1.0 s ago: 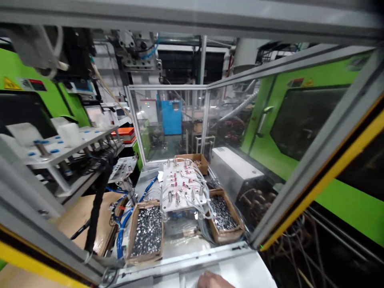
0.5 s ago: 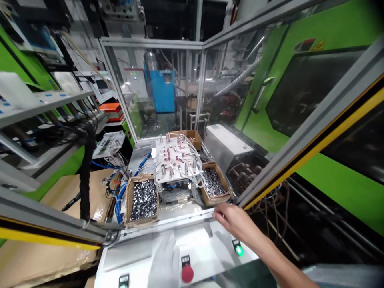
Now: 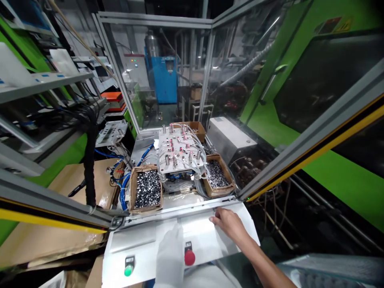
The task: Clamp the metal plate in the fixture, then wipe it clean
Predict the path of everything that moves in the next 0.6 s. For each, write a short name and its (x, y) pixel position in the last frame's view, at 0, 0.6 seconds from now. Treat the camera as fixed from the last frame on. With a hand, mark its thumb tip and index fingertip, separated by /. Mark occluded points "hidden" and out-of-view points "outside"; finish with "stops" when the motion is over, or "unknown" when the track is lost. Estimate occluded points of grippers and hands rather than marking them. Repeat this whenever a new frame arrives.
left hand: (189, 244)/(185, 229) (174, 249)/(181, 226)

